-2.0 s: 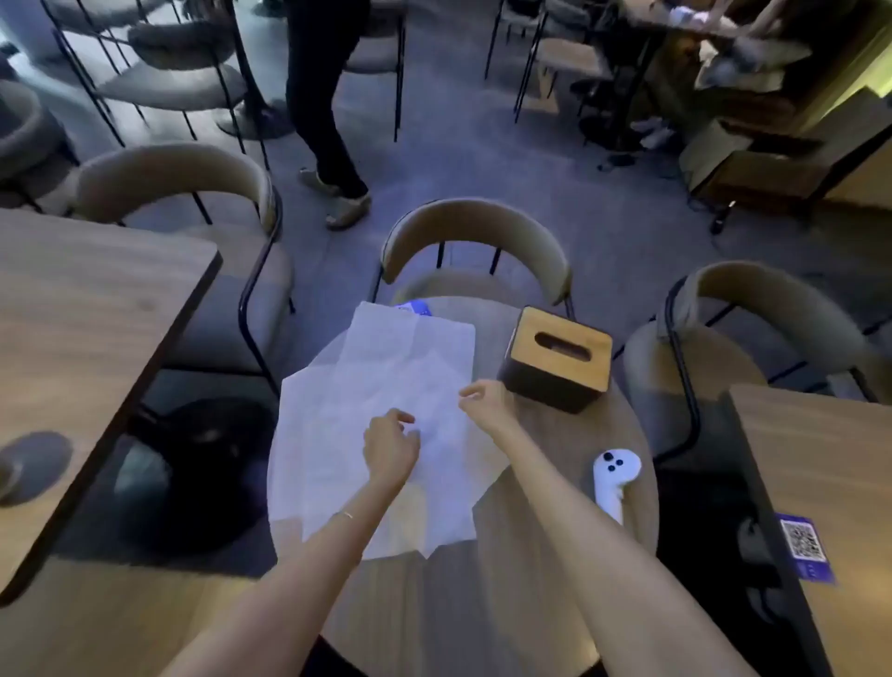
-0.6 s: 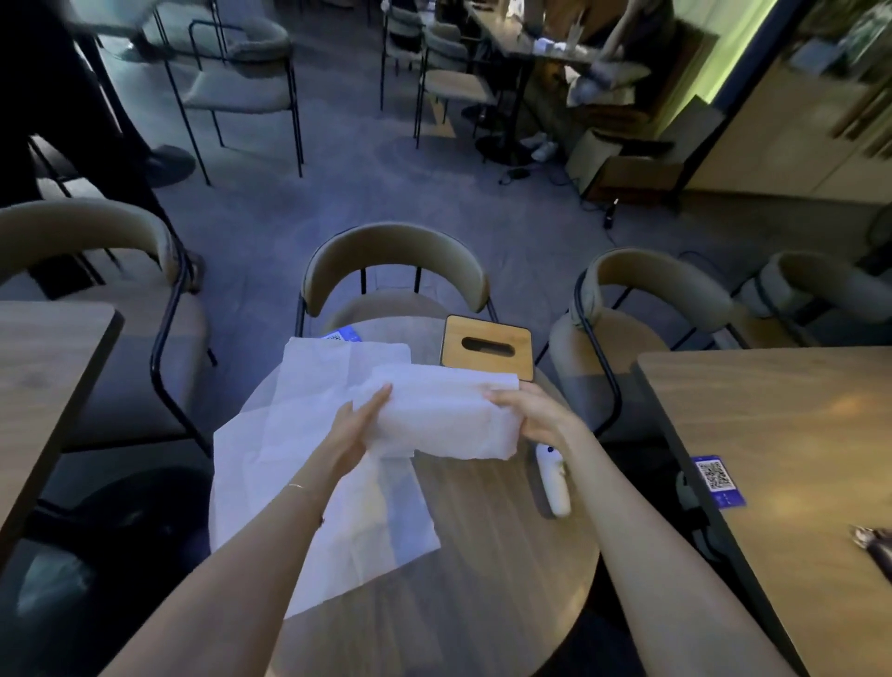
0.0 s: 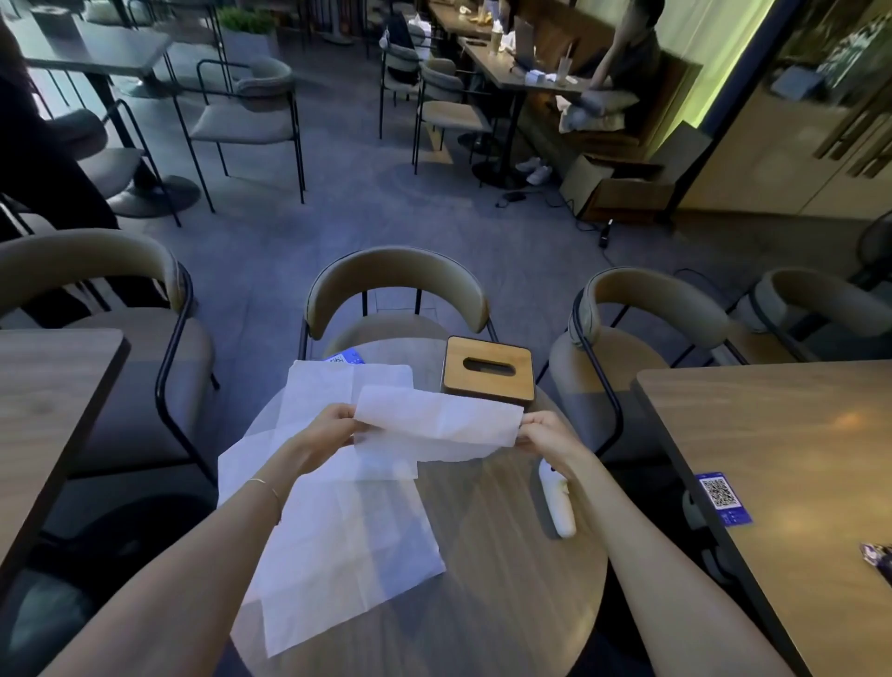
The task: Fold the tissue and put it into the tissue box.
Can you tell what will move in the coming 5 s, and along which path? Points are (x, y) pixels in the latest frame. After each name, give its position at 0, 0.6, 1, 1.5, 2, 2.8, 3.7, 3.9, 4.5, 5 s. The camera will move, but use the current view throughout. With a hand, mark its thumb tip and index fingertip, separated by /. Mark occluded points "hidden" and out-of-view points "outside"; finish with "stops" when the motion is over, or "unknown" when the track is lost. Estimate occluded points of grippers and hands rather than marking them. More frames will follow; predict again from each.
white paper tissue: (438, 423) (454, 427) (479, 422) (443, 427) (441, 414) (476, 439) (406, 441) (393, 458) (408, 443) (485, 374)
wooden slotted tissue box lid: (488, 368) (488, 368) (488, 368) (488, 368) (488, 368) (492, 355) (476, 393) (472, 464) (488, 501) (488, 501)
left hand: (370, 428)/(385, 429) (357, 381)/(369, 375) (460, 422)/(462, 423) (440, 395)/(430, 387) (431, 389)/(430, 391) (470, 420)/(462, 411) (394, 431)/(390, 433) (382, 450)/(376, 450) (401, 420)/(402, 426) (462, 365)/(452, 333)
right hand: (509, 433)/(495, 431) (497, 392)/(485, 383) (492, 354)/(482, 344) (466, 422)/(489, 377) (471, 404)/(467, 402) (440, 379)/(464, 365) (421, 409)/(452, 408) (413, 485)/(443, 472) (459, 440)/(455, 467) (509, 368)/(502, 363)

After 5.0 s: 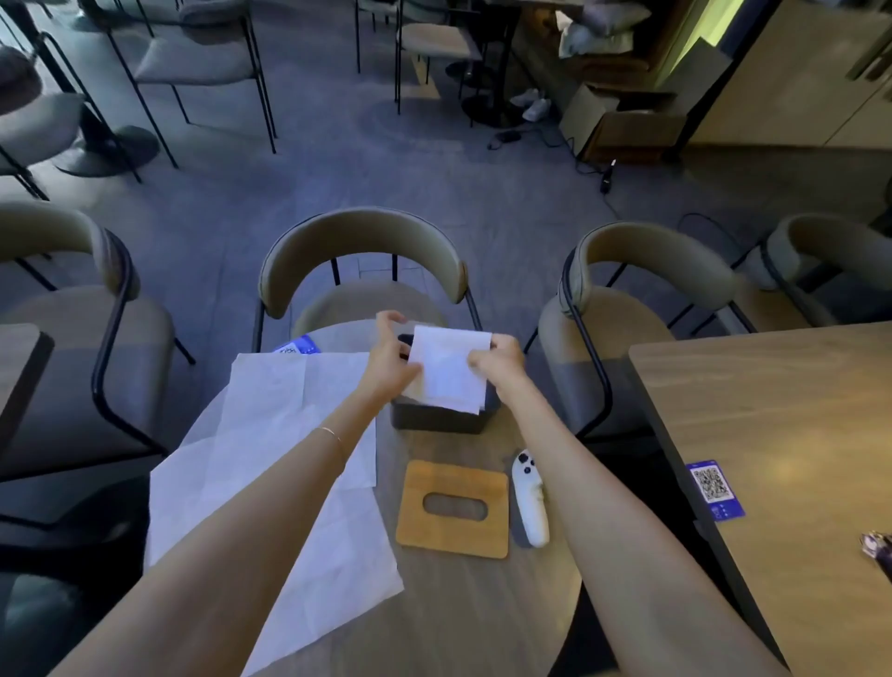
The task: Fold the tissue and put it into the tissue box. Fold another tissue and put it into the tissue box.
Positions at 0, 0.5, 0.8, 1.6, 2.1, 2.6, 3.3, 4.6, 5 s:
white paper tissue: (449, 368) (444, 384) (434, 380) (434, 382) (434, 382) (434, 382) hidden hidden hidden
white paper tissue: (295, 408) (295, 408) (295, 408) (314, 417) (272, 432) (306, 424) (403, 438) (361, 394) (414, 356)
left hand: (419, 362)/(407, 323) (420, 375)/(419, 360) (405, 334)/(406, 338) (243, 412)/(247, 422) (205, 396)/(216, 384) (306, 397)/(311, 379) (389, 389)/(386, 396) (331, 362)/(327, 357) (390, 354)/(362, 321)
right hand: (476, 361)/(470, 353) (464, 374)/(468, 367) (451, 357)/(464, 342) (361, 418)/(365, 401) (332, 405)/(336, 407) (329, 351)/(323, 340) (430, 328)/(425, 322) (379, 380)/(385, 373) (428, 358)/(443, 327)

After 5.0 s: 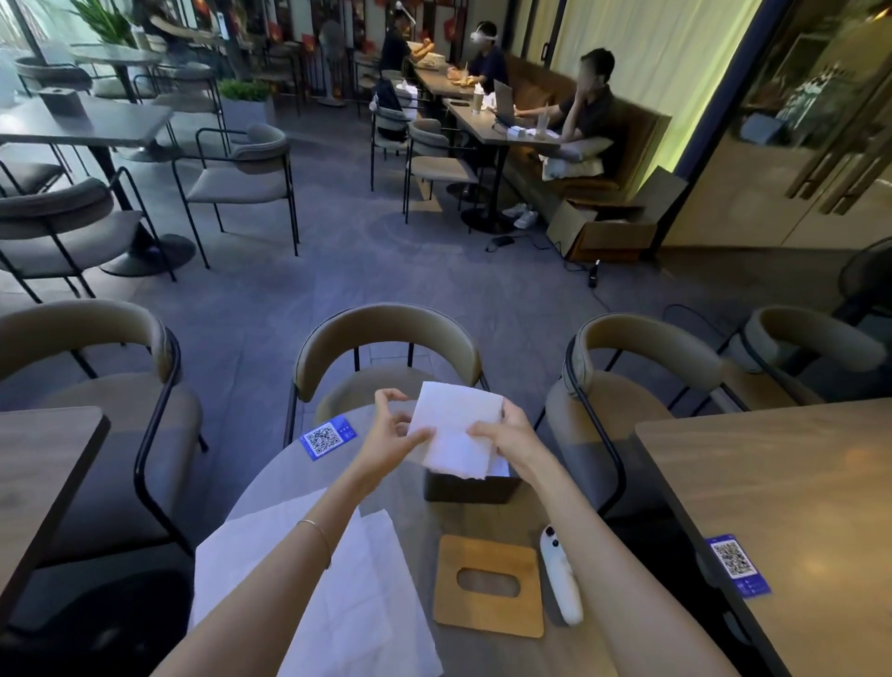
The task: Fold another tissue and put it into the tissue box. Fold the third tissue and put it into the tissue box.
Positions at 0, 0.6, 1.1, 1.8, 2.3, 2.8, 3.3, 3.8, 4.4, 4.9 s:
white paper tissue: (454, 429) (472, 453) (465, 452) (464, 458) (464, 458) hidden hidden hidden hidden hidden
white paper tissue: (365, 614) (365, 614) (365, 614) (329, 637) (333, 634) (386, 486) (453, 473) (420, 455) (432, 484) (456, 449)
left hand: (435, 426)/(409, 398) (460, 446)/(445, 450) (451, 430)/(454, 418) (319, 630)/(306, 606) (293, 608)/(302, 596) (326, 471)/(341, 479) (402, 461)/(404, 463) (375, 446)/(381, 441) (384, 435)/(425, 438) (404, 416)/(419, 428)
right hand: (466, 430)/(475, 403) (483, 447)/(494, 439) (478, 415)/(483, 399) (325, 565)/(323, 550) (317, 576)/(320, 549) (421, 437)/(421, 436) (516, 472)/(506, 469) (512, 458)/(502, 458) (425, 467)/(427, 456) (467, 422)/(466, 435)

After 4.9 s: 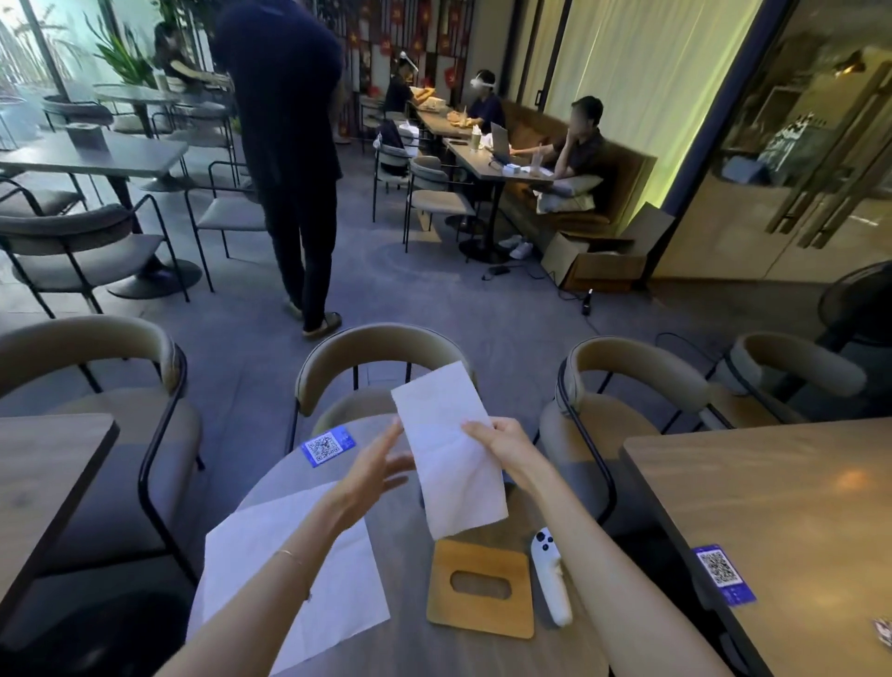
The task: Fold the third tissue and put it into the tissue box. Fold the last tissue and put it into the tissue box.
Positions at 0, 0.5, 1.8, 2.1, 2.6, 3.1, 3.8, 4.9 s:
white paper tissue: (450, 449) (453, 468) (470, 461) (471, 462) (469, 460) (469, 460) (469, 460) hidden
white paper tissue: (288, 578) (288, 578) (288, 578) (288, 578) (288, 578) (311, 586) (342, 499) (410, 450)
left hand: (403, 415)/(416, 430) (430, 455)/(418, 415) (446, 451)/(442, 445) (449, 452)/(443, 437) (308, 545)/(283, 549) (304, 581)/(278, 572) (337, 493)/(332, 514) (390, 417)/(389, 414)
right hand: (461, 424)/(459, 437) (462, 459)/(478, 414) (488, 451)/(495, 440) (490, 448)/(491, 447) (327, 492)/(303, 489) (339, 518)/(327, 510) (346, 417)/(355, 408) (429, 421)/(430, 428)

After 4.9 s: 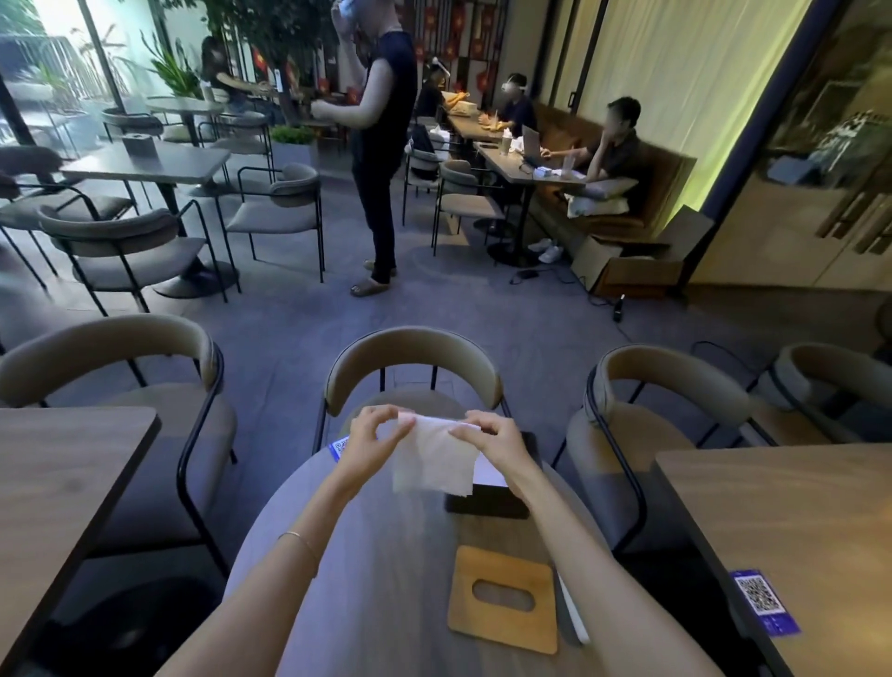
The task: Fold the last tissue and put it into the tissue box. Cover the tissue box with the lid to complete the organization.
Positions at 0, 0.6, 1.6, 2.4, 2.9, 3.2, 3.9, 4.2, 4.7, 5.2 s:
white paper tissue: (435, 455) (501, 434) (482, 466) (443, 540) (440, 559) (440, 559) (440, 559) hidden hidden hidden
wooden slotted tissue box lid: (503, 597) (503, 597) (503, 597) (503, 597) (496, 646) (500, 666) (457, 505) (437, 525) (443, 535) (441, 536)
black tissue box: (492, 476) (492, 476) (479, 474) (438, 541) (437, 556) stops
left hand: (416, 421)/(415, 418) (478, 437)/(487, 426) (470, 476)/(463, 452) (430, 538)/(424, 515) (485, 650)/(450, 613) (477, 661)/(432, 616) (426, 500)/(405, 474) (405, 517)/(386, 498) (417, 520)/(397, 499) (415, 525)/(403, 510)
right hand: (454, 427)/(455, 433) (517, 435)/(518, 426) (492, 471)/(489, 464) (446, 520)/(445, 513) (529, 630)/(536, 598) (549, 648)/(553, 624) (492, 493)/(504, 481) (462, 510)/(474, 495) (470, 522)/(485, 506) (471, 526)/(489, 498)

